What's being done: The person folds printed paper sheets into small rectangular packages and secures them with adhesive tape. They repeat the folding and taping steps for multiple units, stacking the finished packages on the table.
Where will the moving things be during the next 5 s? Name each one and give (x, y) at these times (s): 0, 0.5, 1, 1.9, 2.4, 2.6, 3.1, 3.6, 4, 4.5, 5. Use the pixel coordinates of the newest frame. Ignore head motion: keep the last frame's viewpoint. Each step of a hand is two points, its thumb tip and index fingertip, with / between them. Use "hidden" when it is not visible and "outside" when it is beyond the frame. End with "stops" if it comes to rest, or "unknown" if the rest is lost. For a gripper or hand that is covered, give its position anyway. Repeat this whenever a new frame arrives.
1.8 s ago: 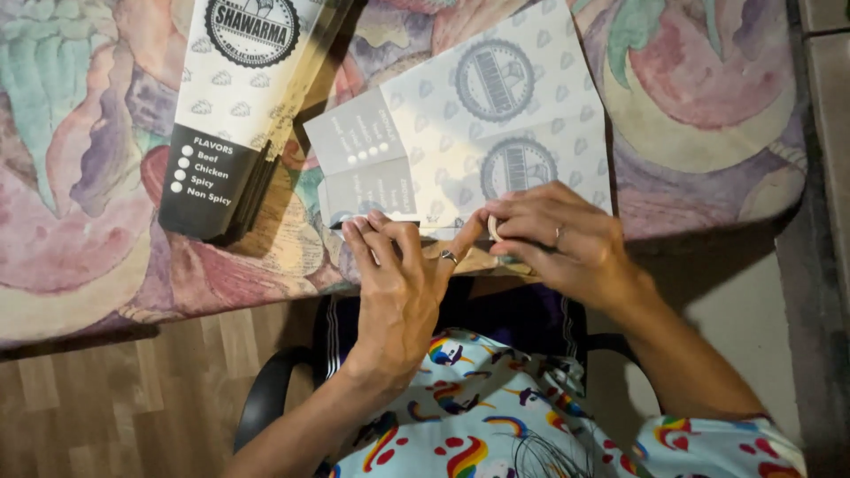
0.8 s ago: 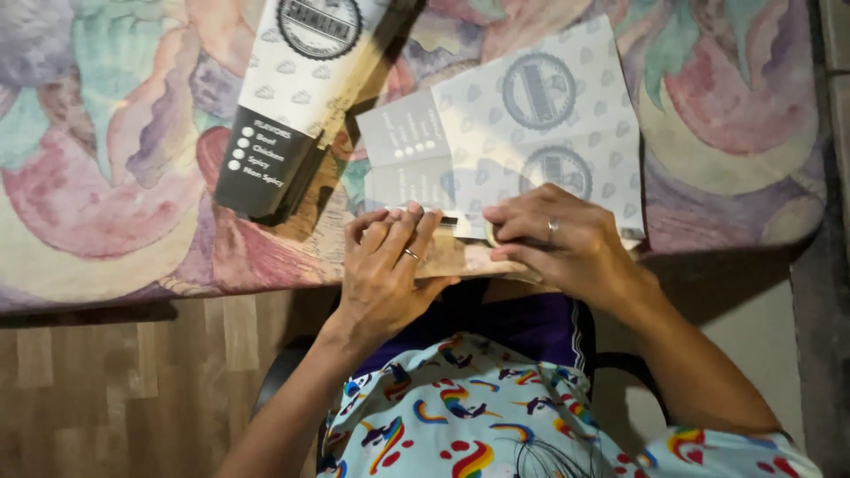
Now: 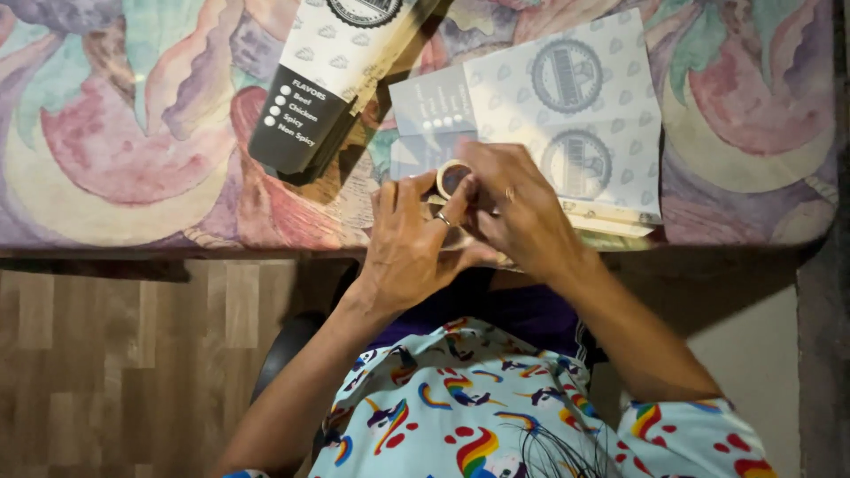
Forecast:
small tape roll: (454, 181) (508, 194) (461, 187) (379, 174) (366, 169) stops
printed shawarma wrapper sheet: (534, 130) (537, 131) (539, 130) (535, 126) (536, 128) (536, 127) (536, 124) (532, 103) (535, 114) stops
left hand: (493, 252)/(473, 181) (515, 221)/(514, 202) (500, 206)/(512, 193) (378, 189)/(380, 166) (459, 237)/(476, 218) (477, 230)/(484, 213) (491, 227)/(483, 204) (487, 226)/(483, 202) (478, 215)/(482, 187) (491, 215)/(476, 181) (503, 219)/(475, 176)
right hand: (453, 192)/(460, 152) (520, 213)/(515, 202) (519, 206)/(516, 200) (516, 206)/(514, 198) (509, 207)/(528, 206) (508, 199)/(514, 209) (516, 206)/(503, 198) (556, 188)/(551, 187) (511, 198)/(515, 192) (523, 42)/(518, 29) (527, 30)/(526, 33)

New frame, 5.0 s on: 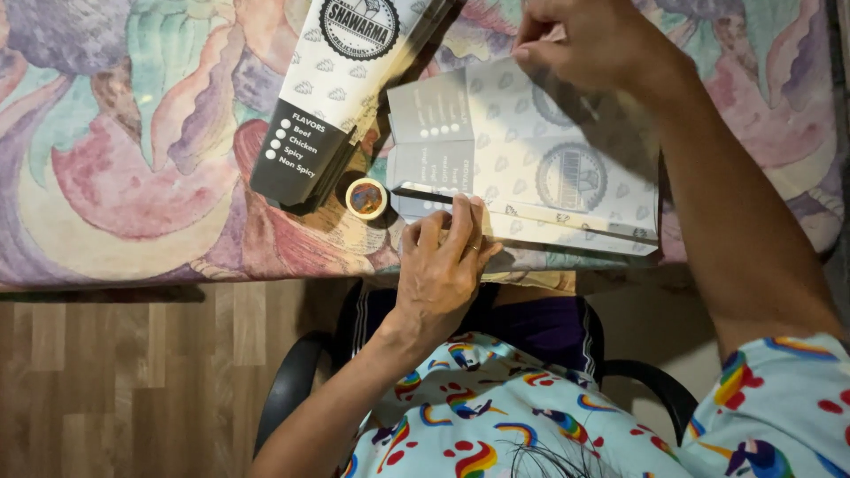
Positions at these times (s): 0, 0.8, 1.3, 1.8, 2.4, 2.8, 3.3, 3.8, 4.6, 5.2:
small tape roll: (367, 198) (367, 198) (367, 198) (367, 198) (367, 198) (367, 198) (367, 198) (367, 198) (364, 198) (473, 155)
printed shawarma wrapper sheet: (529, 138) (531, 175) (535, 176) (534, 179) (534, 180) (532, 180) (534, 180) (531, 177) (539, 178) (511, 180)
left hand: (504, 244)/(474, 202) (462, 228)/(464, 215) (444, 198)/(445, 202) (445, 197)/(453, 193) (450, 205)/(465, 194) (473, 207)/(480, 211) (477, 204)/(481, 210) (499, 217)/(513, 199) (517, 269)/(512, 235) (501, 230)/(532, 208)
right hand: (522, 55)/(521, 58) (518, 208)/(519, 211) (564, 219)/(564, 220) (607, 239)/(609, 229) (604, 227)/(613, 226) (606, 224)/(607, 220) (623, 230)/(625, 230) (662, 253)/(605, 224) (390, 233)/(372, 207) (478, 175)/(474, 158)

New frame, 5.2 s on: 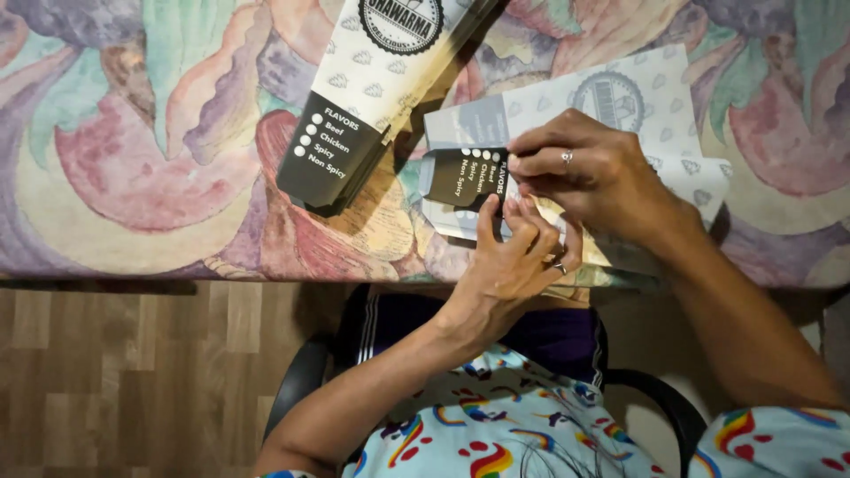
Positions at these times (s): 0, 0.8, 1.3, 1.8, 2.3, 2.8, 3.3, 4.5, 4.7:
small tape roll: (515, 165) (670, 156) (674, 156) (678, 155) (682, 155) hidden hidden (774, 217) (779, 220)
printed shawarma wrapper sheet: (551, 193) (563, 187) (563, 187) (604, 173) (567, 186) (566, 191) (612, 170) (579, 190) (582, 190)
left hand: (532, 242)/(570, 224) (541, 236)/(575, 219) (531, 238)/(574, 217) (537, 269)/(554, 255) (541, 238)/(577, 219) (539, 245)/(575, 219) (534, 263)/(559, 243) (542, 237)/(569, 214) (544, 224)/(575, 211)
right hand: (517, 186)/(515, 168) (666, 186)/(669, 159) (574, 185)/(563, 160) (425, 189)/(422, 183) (671, 177)/(676, 156) (588, 174)/(571, 159) (427, 193)/(427, 185) (765, 227)/(754, 220) (749, 218)/(764, 201)

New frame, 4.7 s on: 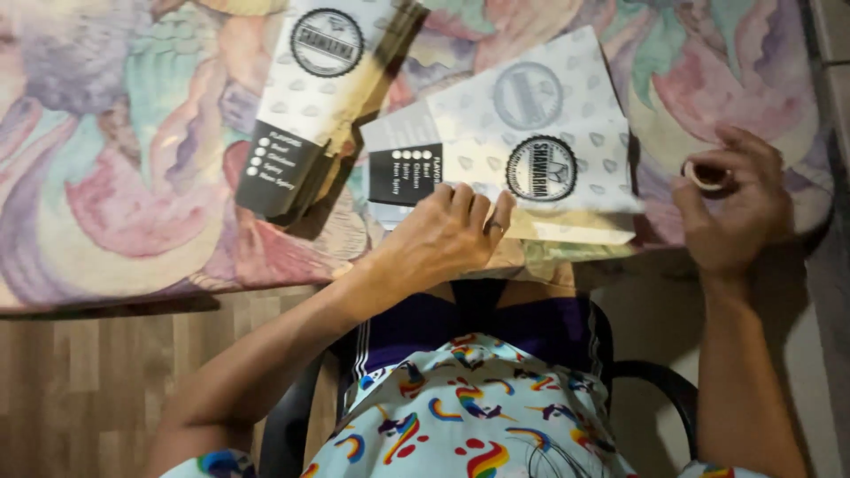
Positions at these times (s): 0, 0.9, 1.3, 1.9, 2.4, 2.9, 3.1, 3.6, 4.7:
printed shawarma wrapper sheet: (497, 170) (315, 88) (318, 92) (305, 100) stops
printed shawarma wrapper sheet: (491, 113) (491, 113) (491, 113) (499, 149) stops
left hand: (479, 208)/(504, 192) (345, 145)/(290, 94) (349, 143)/(292, 95) (435, 203)/(433, 183) (454, 235)/(449, 215) (457, 232)/(450, 211) (456, 235)/(450, 213) (456, 232)/(451, 213) (404, 219)/(403, 220)
right hand: (689, 178)/(696, 158) (686, 179)/(707, 157) (530, 249)/(533, 230) (522, 238)/(521, 224) (524, 228)/(526, 222) (517, 229)/(518, 223) (516, 228)/(522, 226) (515, 235)/(523, 228) (461, 222)/(463, 227)

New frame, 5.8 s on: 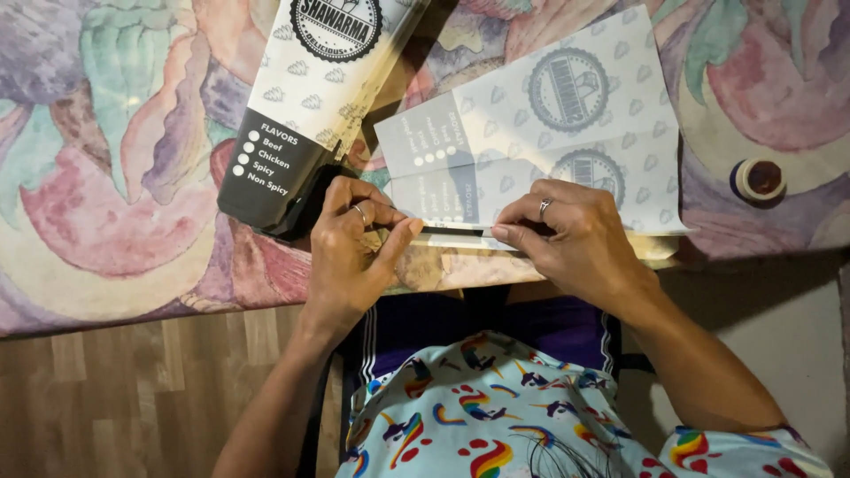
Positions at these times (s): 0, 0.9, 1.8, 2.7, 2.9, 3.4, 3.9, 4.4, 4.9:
left hand: (416, 216)/(402, 223) (417, 217)/(399, 226) (409, 214)/(425, 232) (447, 267)/(465, 232) (478, 278)/(481, 232) (495, 279)/(511, 231) (500, 277)/(529, 232) (511, 285)/(543, 232) (504, 306)/(569, 233)
right hand: (497, 227)/(498, 229) (498, 226)/(503, 229) (502, 226)/(504, 226) (499, 226)/(502, 226) (519, 231)/(521, 227) (536, 234)/(539, 228) (566, 239)/(577, 233) (577, 237)/(582, 232) (596, 237)/(606, 237)

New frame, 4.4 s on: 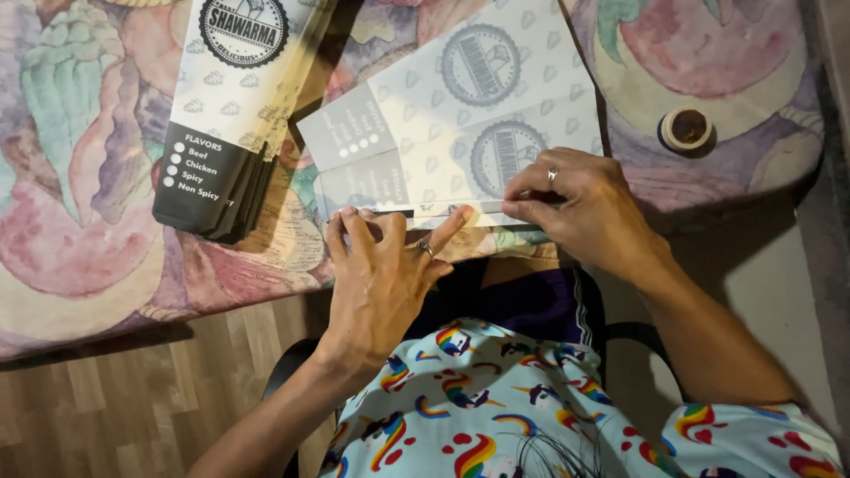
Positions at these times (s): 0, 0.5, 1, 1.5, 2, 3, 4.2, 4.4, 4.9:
small tape roll: (687, 129) (687, 129) (687, 129) (687, 129) (687, 129) (577, 204) (500, 213) (565, 199) (588, 201)
left hand: (449, 263)/(466, 206) (451, 285)/(486, 203) (449, 280)/(489, 204) (449, 281)/(491, 204) (442, 277)/(490, 205) (400, 235)/(484, 203) (400, 237)/(487, 202) (390, 234)/(482, 199) (391, 233)/(483, 201)
right hand: (502, 207)/(503, 202) (525, 206)/(535, 204) (534, 197)/(538, 194) (558, 196)/(577, 197) (583, 189)/(599, 190) (585, 221)/(578, 207) (508, 233)/(501, 212) (573, 221)/(566, 204) (590, 217)/(592, 202)

